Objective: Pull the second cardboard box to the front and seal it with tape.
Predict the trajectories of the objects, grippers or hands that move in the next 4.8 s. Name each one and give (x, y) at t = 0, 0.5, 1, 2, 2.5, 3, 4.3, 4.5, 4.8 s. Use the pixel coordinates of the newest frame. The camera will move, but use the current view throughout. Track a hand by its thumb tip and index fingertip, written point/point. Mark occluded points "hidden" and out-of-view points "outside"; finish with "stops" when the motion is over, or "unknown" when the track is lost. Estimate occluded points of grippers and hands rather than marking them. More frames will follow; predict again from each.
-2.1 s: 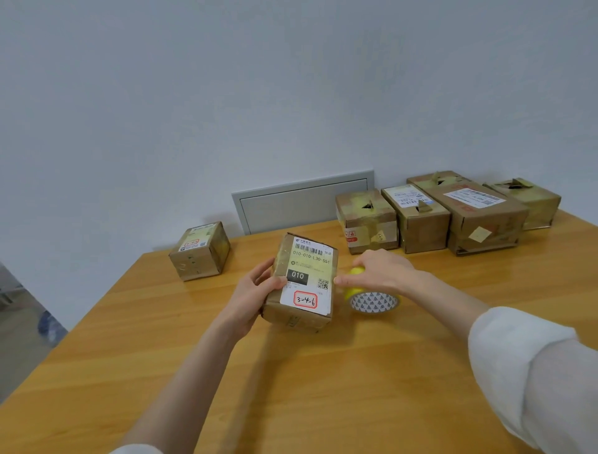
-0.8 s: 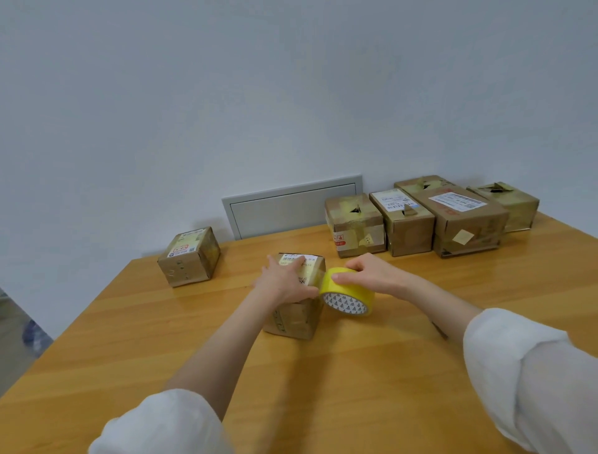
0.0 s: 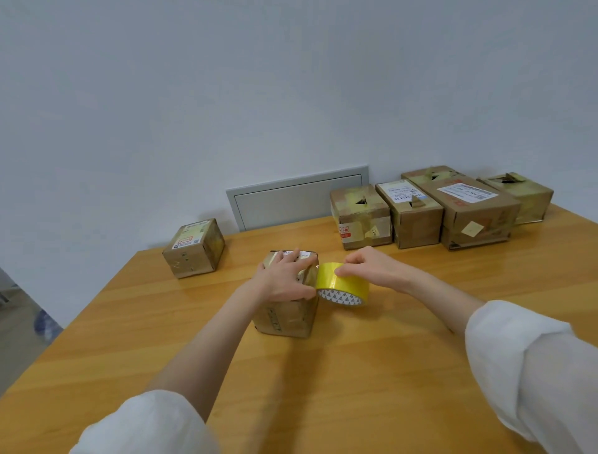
small cardboard box with white and yellow shipping label: (288, 298) (287, 298) (285, 301) (271, 299) (272, 299) stops
yellow packing tape roll: (342, 285) (359, 281) (368, 280) (362, 275) (371, 280) (374, 286) (374, 291) (366, 296) (366, 281)
slim metal utility knife: (443, 318) (443, 318) (443, 318) (443, 318) (443, 318) hidden (303, 233) (300, 253) (291, 256)
left hand: (312, 290)/(316, 252) (312, 287)/(313, 251) (311, 296)/(312, 254) (293, 290)/(294, 253) (296, 290)/(296, 253) (352, 281)/(351, 252) (297, 238)/(304, 250) (294, 259)/(297, 272) (284, 262)/(289, 278)
right hand: (331, 269)/(345, 283) (329, 264)/(342, 253) (343, 270)/(355, 278) (341, 267)/(346, 257) (344, 272)/(357, 270) (386, 272)/(402, 268) (343, 266)/(360, 277) (332, 287)/(353, 276) (355, 262)/(344, 251)

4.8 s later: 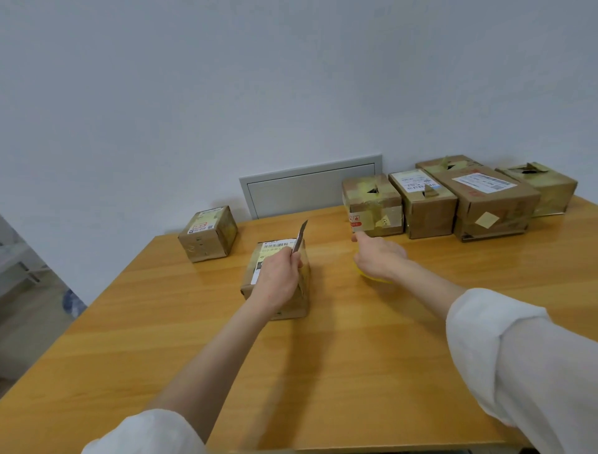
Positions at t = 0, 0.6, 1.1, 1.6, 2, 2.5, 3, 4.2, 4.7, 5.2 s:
small cardboard box with white and yellow shipping label: (276, 279) (275, 283) (271, 279) (273, 278) (276, 281) (279, 265) stops
yellow packing tape roll: (374, 269) (365, 269) (360, 271) (361, 279) (359, 278) hidden hidden hidden hidden hidden
slim metal utility knife: (299, 241) (295, 247) (300, 249) (303, 251) (298, 244) (311, 272) (310, 272) (308, 269) (314, 268) (323, 278)
left hand: (293, 248)/(298, 263) (290, 252)/(294, 268) (289, 258)/(295, 274) (292, 256)/(301, 264) (288, 248)/(292, 258) (298, 278)/(302, 286) (297, 279)/(301, 284) (297, 278)/(299, 279) (299, 276)/(299, 276) (300, 280)/(302, 280)
right hand: (363, 250)/(353, 239) (340, 253)/(344, 254) (336, 250)/(340, 256) (337, 260)/(343, 265) (337, 257)/(344, 264) stops

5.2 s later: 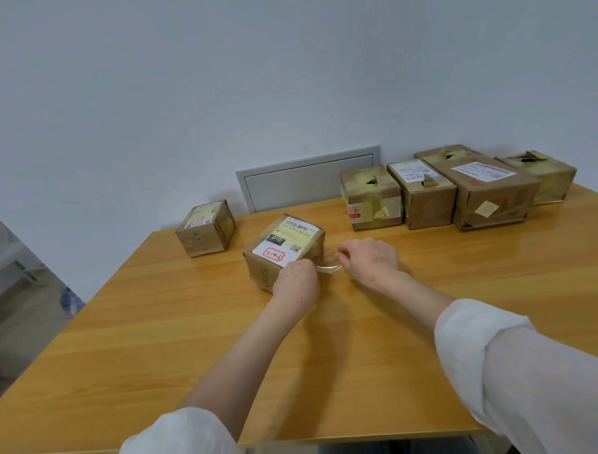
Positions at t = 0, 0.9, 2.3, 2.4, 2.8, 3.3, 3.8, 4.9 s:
small cardboard box with white and yellow shipping label: (282, 251) (282, 251) (282, 251) (282, 251) (282, 251) (276, 244) (275, 242) (228, 209)
yellow packing tape roll: hidden (372, 256) (411, 245) (430, 241) (448, 254) (439, 250) stops
slim metal utility knife: (323, 269) (339, 287) (342, 289) (342, 289) (360, 293) stops
left hand: (300, 272)/(302, 273) (325, 292)/(330, 284) (379, 230)/(379, 233) (366, 250)/(358, 245) (363, 285)/(359, 278) (263, 230)/(262, 232) (264, 232)/(270, 239) (225, 212)/(223, 211)
right hand: (337, 246)/(341, 255) (354, 235)/(357, 245) (394, 242)/(395, 222) (403, 248)/(404, 228) (403, 250)/(397, 235) (262, 238)/(294, 221) (290, 225)/(294, 236) (241, 213)/(243, 209)

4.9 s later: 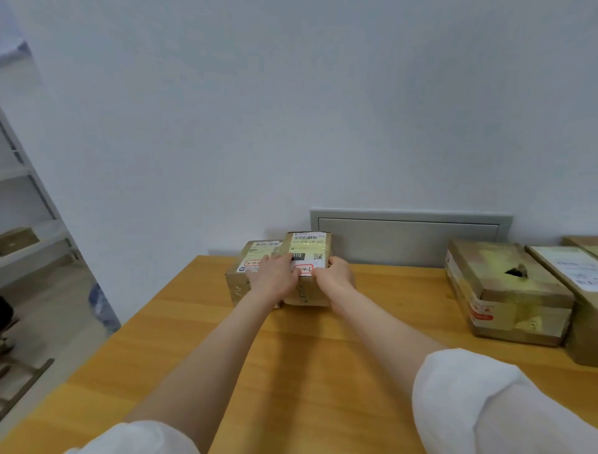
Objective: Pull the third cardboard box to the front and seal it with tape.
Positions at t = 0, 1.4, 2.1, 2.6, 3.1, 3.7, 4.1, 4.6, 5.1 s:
small cardboard box with white and yellow shipping label: (305, 266) (291, 274) stops
cardboard box with torn top and red-and-white tape: (505, 291) (508, 290) (451, 340) (413, 387) (426, 395) (427, 396) (426, 399) (431, 402) (435, 408)
left hand: (296, 265)/(291, 260) (501, 283)/(470, 265) (433, 338)/(441, 342) (391, 350)/(361, 317) (449, 363)/(445, 321) (460, 372)/(456, 341) (464, 380)/(456, 338) (482, 401)/(470, 350) (482, 400)/(466, 345)
right hand: (316, 272)/(317, 264) (552, 295)/(560, 269) (448, 355)/(483, 301) (472, 433)/(454, 322) (476, 436)/(465, 326) (466, 431)/(460, 328) stops

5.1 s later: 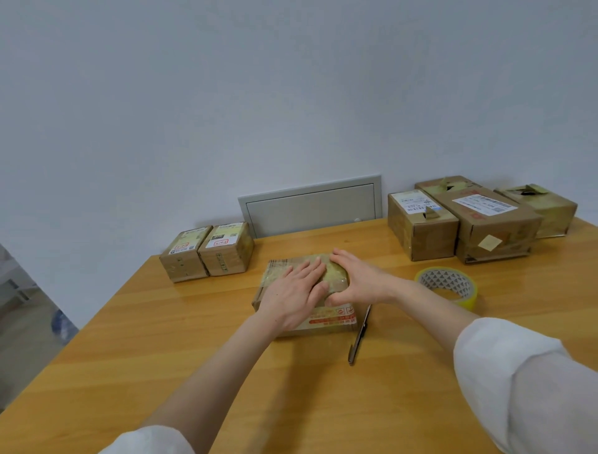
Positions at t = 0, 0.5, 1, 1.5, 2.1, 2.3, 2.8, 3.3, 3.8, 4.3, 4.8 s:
yellow packing tape roll: (446, 290) (446, 290) (446, 290) (446, 290) (444, 294) (421, 283) (406, 264) (349, 244) (350, 248) (385, 242) (375, 246)
slim metal utility knife: (360, 334) (360, 334) (360, 334) (360, 334) (360, 334) (360, 334) (387, 316) (205, 321) hidden hidden hidden
cardboard box with torn top and red-and-white tape: (306, 296) (307, 297) (305, 296) (306, 297) (303, 299) (303, 299) (303, 299) (303, 299) (304, 298) (322, 298) (320, 301)
left hand: (326, 281)/(324, 257) (317, 276)/(314, 251) (319, 280)/(316, 257) (317, 275)/(310, 252) (355, 285)/(358, 270) (359, 315)/(349, 321) (378, 335)/(368, 330) (201, 327)/(196, 339) (275, 266)/(267, 251) (337, 283)/(333, 245) (326, 309)/(331, 258)
right hand: (322, 302)/(327, 251) (316, 307)/(315, 246) (310, 313)/(313, 254) (310, 292)/(317, 249) (428, 302)/(434, 302) (415, 280)/(417, 286) (398, 258)/(401, 262) (349, 240)/(349, 239) (349, 240)/(349, 230) (380, 224)/(379, 226) (366, 225)/(367, 237)

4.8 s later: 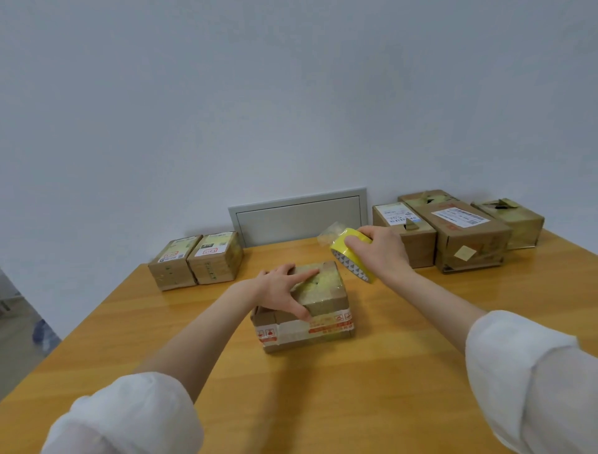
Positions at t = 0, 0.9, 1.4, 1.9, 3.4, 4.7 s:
yellow packing tape roll: (353, 255) (348, 261) (343, 262) (328, 261) (363, 278) (361, 297)
cardboard box with torn top and red-and-white tape: (303, 307) (298, 321) stops
left hand: (310, 316)/(316, 266) (314, 249)/(292, 228) (309, 249)/(308, 253) (296, 235)/(295, 244) (247, 267)/(249, 277) (284, 285)/(281, 279)
right hand: (347, 235)/(348, 246) (340, 244)/(338, 252) (335, 242)/(333, 252) (312, 237)/(319, 251) (326, 257)/(347, 267) (337, 302)/(332, 274)

